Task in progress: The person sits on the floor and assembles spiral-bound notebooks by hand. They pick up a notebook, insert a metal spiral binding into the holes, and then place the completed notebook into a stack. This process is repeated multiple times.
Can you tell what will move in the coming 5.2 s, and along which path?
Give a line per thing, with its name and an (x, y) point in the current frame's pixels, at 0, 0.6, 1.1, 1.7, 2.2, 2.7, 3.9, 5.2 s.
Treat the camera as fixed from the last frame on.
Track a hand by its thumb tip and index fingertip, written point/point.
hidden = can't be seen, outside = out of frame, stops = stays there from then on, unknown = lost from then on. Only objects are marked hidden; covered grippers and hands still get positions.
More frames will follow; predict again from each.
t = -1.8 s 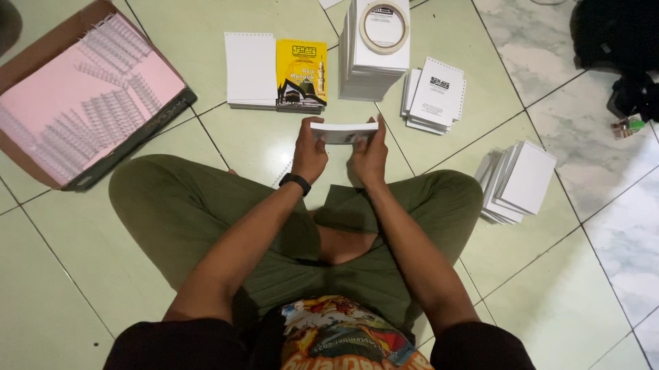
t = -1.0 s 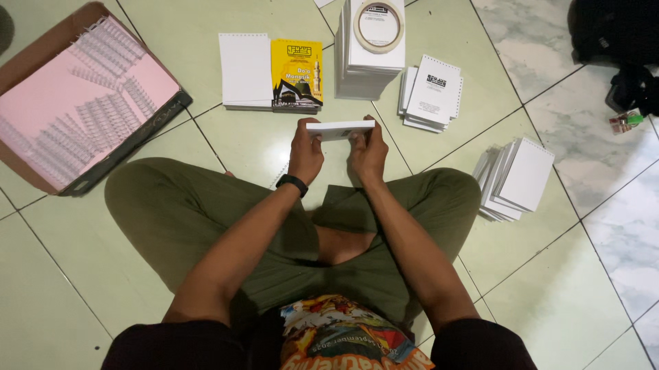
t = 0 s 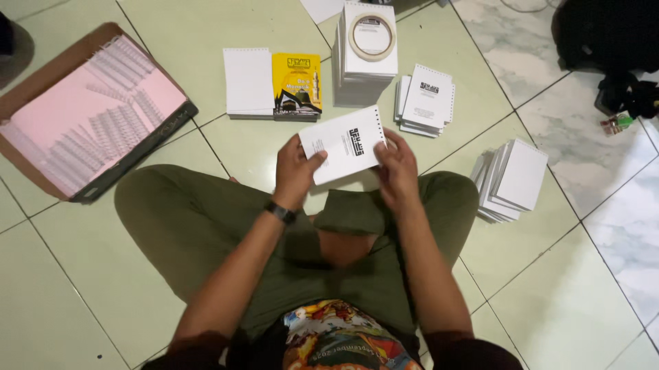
white punched notebook page stack: (343, 145) (337, 176) (256, 86) (221, 83) (227, 91) (206, 80) (180, 77) (336, 120)
yellow printed notebook cover: (297, 83) (297, 83) (297, 83) (287, 82) (278, 74) (188, 76) (163, 74) hidden
blank white back cover sheet: (248, 81) (248, 81) (248, 81) (248, 81) (248, 81) (248, 81) (241, 69) (336, 124)
left hand: (328, 158)/(318, 142) (327, 179)/(330, 154) (259, 93)/(241, 73) (223, 85)/(209, 78) (232, 92)/(221, 90) (187, 73)/(159, 83) (157, 78)/(131, 83) (327, 125)/(317, 106)
right hand: (379, 150)/(383, 138) (358, 181)/(360, 170) (315, 83)/(310, 84) (301, 108)/(318, 101) (307, 98)/(306, 107) (259, 62)/(264, 56) (250, 46)/(256, 43) (346, 136)/(355, 121)

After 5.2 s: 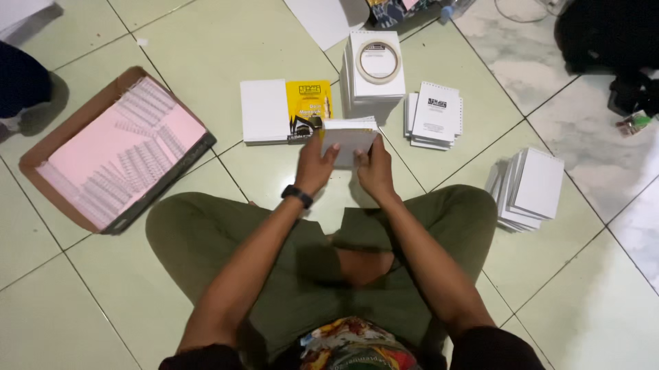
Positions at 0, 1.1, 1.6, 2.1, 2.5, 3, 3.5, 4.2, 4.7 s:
white punched notebook page stack: (348, 141) (355, 148) (352, 148) (357, 149) (354, 147) (355, 158) (339, 152) (305, 149) (333, 186)
blank white back cover sheet: (348, 145) (366, 145) (360, 147) (364, 148) (362, 145) (364, 160) (351, 160) (303, 145) (339, 179)
metal spiral binding: (301, 202) (301, 202) (301, 202) (301, 202) (301, 202) hidden hidden (381, 156) (374, 150)
left hand: (340, 147)/(329, 129) (345, 160)/(332, 140) (343, 157)/(330, 138) (344, 159)/(337, 143) (341, 156)/(333, 140) (347, 167)/(338, 149) (329, 161)/(320, 141) (302, 154)/(287, 135) (328, 185)/(327, 166)
right hand: (359, 155)/(366, 141) (358, 166)/(379, 143) (362, 165)/(368, 150) (362, 164)/(365, 155) (362, 163)/(363, 157) (357, 184)/(377, 170) (339, 185)/(355, 155) (370, 165)/(369, 148) (373, 158)/(379, 136)

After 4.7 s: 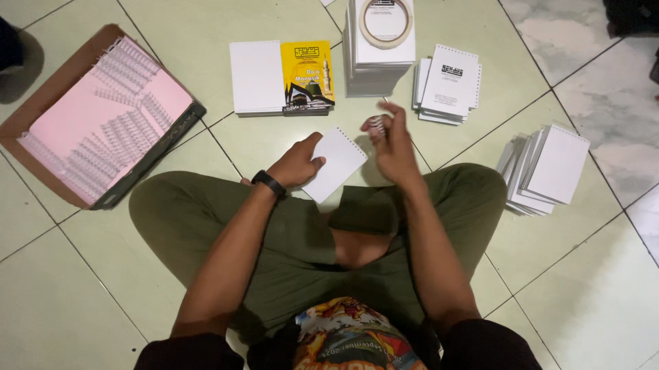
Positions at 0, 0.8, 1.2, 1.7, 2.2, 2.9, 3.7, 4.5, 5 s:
white punched notebook page stack: (331, 164) (334, 171) (338, 174) (336, 177) (333, 177) (332, 177) (331, 177) (328, 172) (326, 167)
blank white back cover sheet: (331, 164) (334, 171) (338, 174) (336, 177) (333, 177) (332, 177) (331, 177) (328, 172) (326, 167)
metal spiral binding: (377, 125) (359, 138) (357, 137) (362, 149) (358, 143) stops
left hand: (325, 164)/(325, 142) (331, 169)/(331, 146) (333, 173)/(336, 152) (332, 175)/(338, 158) (330, 174)/(335, 154) (332, 175)/(340, 153) (333, 174)/(340, 152) (328, 170)/(337, 150) (326, 168)/(333, 146)
right hand: (374, 136)/(381, 111) (352, 147)/(359, 137) (350, 152)/(354, 142) (351, 146)/(351, 147) (351, 144)/(353, 144) (350, 146)/(350, 147) (355, 145)/(353, 151) (352, 146)/(354, 150) (351, 146)/(354, 145)

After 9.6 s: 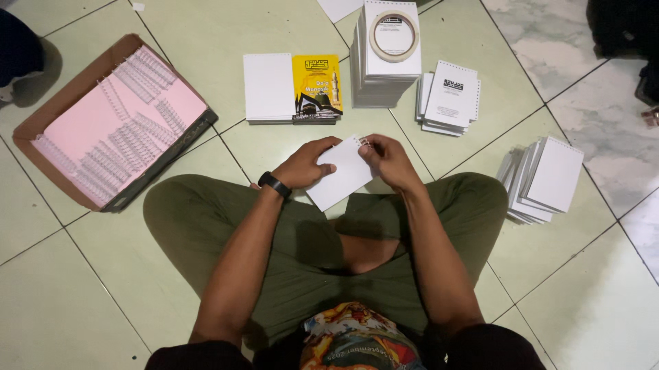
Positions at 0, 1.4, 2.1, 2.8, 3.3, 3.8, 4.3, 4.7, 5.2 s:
white punched notebook page stack: (341, 173) (338, 173) (339, 177) (337, 159) (341, 133) (368, 142) (447, 193) (558, 168) (565, 179)
blank white back cover sheet: (341, 173) (338, 173) (339, 177) (337, 159) (341, 135) (368, 142) (447, 193) (558, 168) (565, 179)
metal spiral binding: (364, 143) (368, 146) (365, 144) (370, 141) (344, 118) (367, 178) (423, 252) (581, 132) (572, 148)
left hand: (336, 170)/(346, 151) (335, 172)/(344, 150) (338, 176)/(349, 156) (329, 159)/(331, 135) (330, 143)/(325, 124) (342, 166)/(346, 165) (399, 240)/(403, 250) (402, 201)/(412, 182) (371, 202)/(374, 191)
right hand: (359, 154)/(358, 155) (358, 156)/(363, 152) (358, 152)/(360, 147) (362, 156)/(370, 146) (348, 151)/(354, 143) (401, 144)/(390, 130) (485, 191)/(488, 185) (561, 197)/(587, 184) (569, 203)/(595, 201)

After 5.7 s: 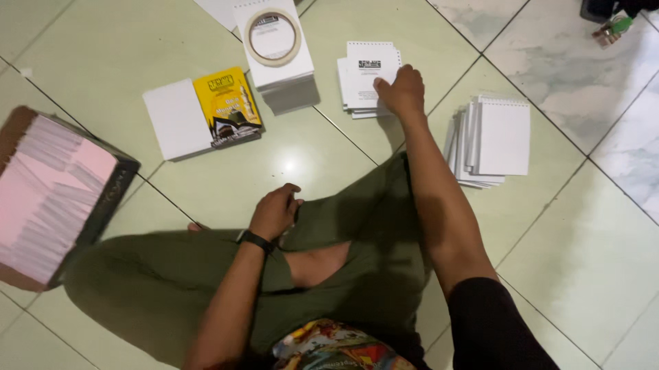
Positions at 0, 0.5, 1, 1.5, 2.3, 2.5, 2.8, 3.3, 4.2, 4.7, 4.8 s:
white punched notebook page stack: (370, 74) (371, 75) (306, 161) (277, 142) (275, 146) (248, 147) (148, 136) (154, 138) (160, 144) (164, 158) (154, 162)
yellow printed notebook cover: (228, 105) (228, 105) (228, 105) (228, 105) (228, 105) (228, 105) (228, 105) (231, 113) (230, 112) (166, 136) (163, 133)
left hand: (299, 206)/(299, 196) (300, 197)/(298, 189) (281, 181)/(274, 163) (255, 163)/(238, 145) (255, 164)/(237, 142) (226, 169)/(211, 149) (116, 152)/(103, 138) (129, 149)/(117, 145) (132, 159)/(126, 154) (140, 167)/(137, 153) (126, 165)/(124, 153)
right hand: (374, 85)/(401, 74) (371, 90)/(392, 81) (308, 189)/(317, 165) (281, 158)/(280, 147) (277, 170)/(280, 163) (253, 176)/(256, 164) (230, 164)/(212, 131) (232, 150)/(224, 145) (234, 146)/(230, 145) (165, 170)/(161, 170) (165, 173)/(156, 170)

